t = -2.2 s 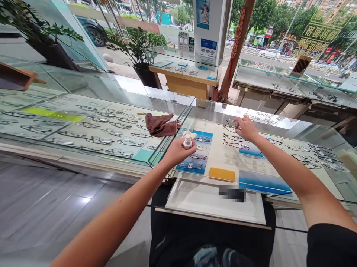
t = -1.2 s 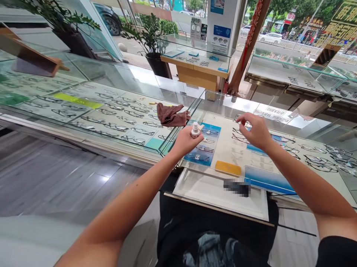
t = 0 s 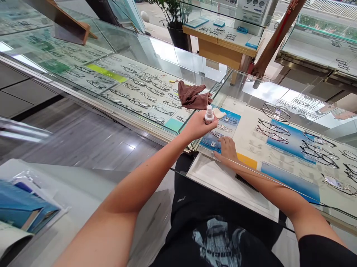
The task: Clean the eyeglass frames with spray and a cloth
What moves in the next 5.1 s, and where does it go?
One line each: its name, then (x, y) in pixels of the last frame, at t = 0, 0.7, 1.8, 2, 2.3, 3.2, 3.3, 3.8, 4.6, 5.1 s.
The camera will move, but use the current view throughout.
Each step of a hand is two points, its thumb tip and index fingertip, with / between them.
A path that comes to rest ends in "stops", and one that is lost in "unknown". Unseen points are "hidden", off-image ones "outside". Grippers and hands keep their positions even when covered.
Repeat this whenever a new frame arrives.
small white spray bottle: (209, 115) (208, 116) (195, 117) (196, 117) (195, 116) (195, 117) (195, 117) (196, 118) (195, 118) (193, 116)
bunch of reddish and dark eyeglasses: (215, 141) (217, 139) (235, 107) (229, 115) (228, 115) (231, 115) stops
bunch of thin dark eyeglasses: (227, 122) (227, 122) (227, 122) (227, 122) (227, 122) (227, 122) (227, 122) (227, 122) (224, 129) (222, 129)
left hand: (216, 122)/(215, 125) (217, 124)/(213, 124) (205, 122)/(201, 123) (206, 122)/(201, 123) (206, 122)/(201, 123) (206, 122)/(201, 123) (206, 122)/(201, 124) (206, 124)/(201, 125) (205, 123)/(200, 126) (204, 122)/(200, 125)
right hand: (214, 150)/(216, 141) (217, 144)/(213, 139) (237, 108)/(233, 102) (231, 113)/(229, 108) (230, 116)/(228, 108) (236, 105)/(231, 100) (229, 111)/(225, 109) (223, 171)/(219, 168) (221, 127)/(223, 121) (222, 131)/(220, 133)

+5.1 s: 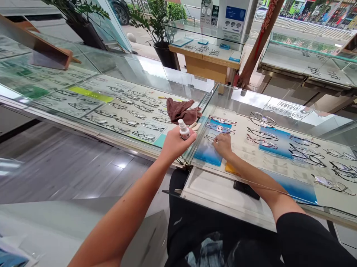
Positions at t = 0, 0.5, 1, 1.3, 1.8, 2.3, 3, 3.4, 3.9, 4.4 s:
small white spray bottle: (184, 131) (185, 132) (186, 133) (187, 132) (187, 133) (191, 130) (193, 131) (197, 140) stops
bunch of thin dark eyeglasses: (215, 139) (215, 192) (227, 110) (224, 106) (222, 111) (223, 110) (226, 112) stops
left hand: (195, 135)/(191, 138) (196, 136)/(191, 139) (197, 136)/(192, 138) (197, 135)/(193, 137) (197, 135)/(193, 136) (201, 134)/(196, 136) (202, 137)/(196, 133) (201, 147)/(190, 140) (277, 185)/(281, 186) (279, 184)/(278, 186)
right hand: (215, 141)/(214, 143) (220, 194)/(223, 197) (232, 113)/(231, 117) (227, 107)/(226, 110) (223, 112)/(222, 113) (228, 108)/(224, 106) (262, 151)/(257, 135) (278, 174)/(277, 160) (285, 190)/(285, 180) (285, 190)/(287, 183)

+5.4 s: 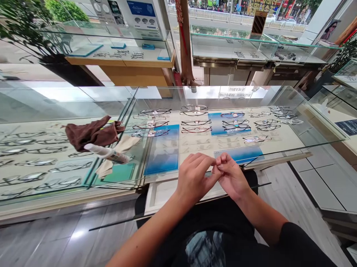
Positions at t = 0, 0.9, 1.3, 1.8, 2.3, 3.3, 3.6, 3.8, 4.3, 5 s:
thin metal eyeglasses with tag: (255, 139) (255, 139) (255, 139) (255, 139) (255, 139) (255, 139) (252, 140) (254, 139) (190, 136) (192, 134)
left hand: (215, 162)/(216, 168) (218, 163)/(219, 165) (219, 163)/(217, 166) (215, 164)/(216, 169) (215, 164)/(216, 169) (160, 185)/(158, 187) (166, 180)/(162, 184) (164, 176)/(160, 184) (181, 139)/(176, 141) (171, 144)/(168, 148)
right hand: (217, 165)/(224, 161) (221, 164)/(227, 159) (221, 165)/(226, 160) (218, 168)/(224, 162) (219, 168)/(224, 162) (268, 138)/(265, 137) (258, 141)/(254, 143) (260, 140)/(255, 141) (206, 130)/(201, 131) (209, 133)/(206, 136)

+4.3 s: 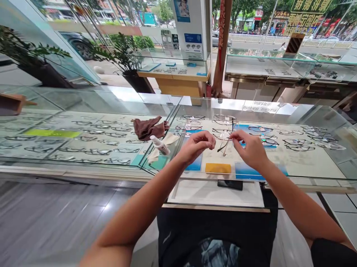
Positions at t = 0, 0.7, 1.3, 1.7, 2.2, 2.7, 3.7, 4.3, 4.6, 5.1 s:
small white spray bottle: (160, 145) (160, 145) (160, 145) (160, 144) (167, 129) (188, 132) (199, 143) (210, 147) (208, 146) (202, 139)
thin metal eyeglasses with tag: (225, 143) (228, 142) (228, 143) (230, 145) (234, 142) (234, 140) (222, 148) (222, 145) (222, 143) (213, 139)
left hand: (214, 145)/(208, 145) (207, 147)/(201, 150) (136, 129)/(135, 139) (170, 149)/(169, 142) (170, 128)/(167, 129) (190, 130)/(187, 132) (199, 128)/(199, 150) (226, 147)/(221, 151) (224, 146)/(219, 151) (218, 140)/(214, 144)
right hand: (235, 140)/(229, 140) (237, 144)/(232, 145) (232, 143)/(235, 145) (234, 143)/(237, 145) (233, 141)/(237, 142) (234, 138)/(235, 141) (227, 148)/(228, 151) (225, 153)/(218, 147) (227, 149)/(224, 147) (239, 131)/(241, 127)

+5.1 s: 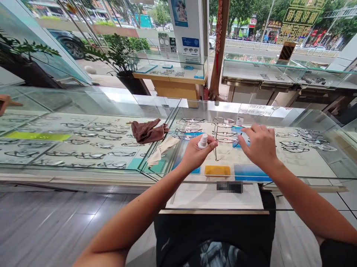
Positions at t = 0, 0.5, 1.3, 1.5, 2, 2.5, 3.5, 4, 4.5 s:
small white spray bottle: (203, 142) (192, 123) (199, 134) (201, 136) (206, 137) (181, 137) (128, 136) (114, 137) (114, 137)
thin metal eyeglasses with tag: (216, 141) (209, 123) (226, 139) (224, 142) (225, 144) (231, 137) (244, 134) (237, 125) (226, 115)
left hand: (218, 142)/(214, 146) (212, 122)/(208, 126) (197, 115)/(204, 138) (202, 117)/(204, 141) (212, 127)/(205, 146) (208, 129)/(202, 145) (150, 134)/(136, 126) unknown
right hand: (239, 133)/(240, 130) (234, 136)/(236, 143) (222, 140)/(218, 137) (222, 143)/(216, 143) (223, 142)/(215, 143) (231, 136)/(222, 135) (244, 131)/(237, 132) (234, 124)/(230, 126) (227, 115)/(224, 118)

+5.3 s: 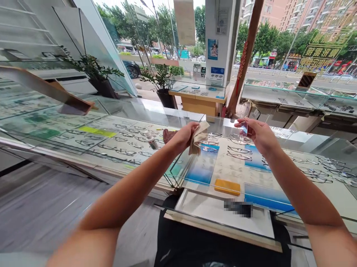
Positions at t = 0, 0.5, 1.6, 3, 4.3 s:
beige cleaning cloth: (199, 136) (255, 105) (250, 111) (246, 109) (248, 113)
thin metal eyeglasses with tag: (245, 124) (271, 89) (256, 91) (254, 91) (253, 101)
left hand: (201, 124)/(200, 131) (253, 88)/(247, 102) (260, 109)/(256, 110) (256, 94)/(251, 105) (259, 110)/(254, 113)
right hand: (243, 118)/(238, 121) (275, 84)/(262, 90) (257, 94)/(246, 97) (255, 98)/(254, 101) (257, 97)/(253, 100)

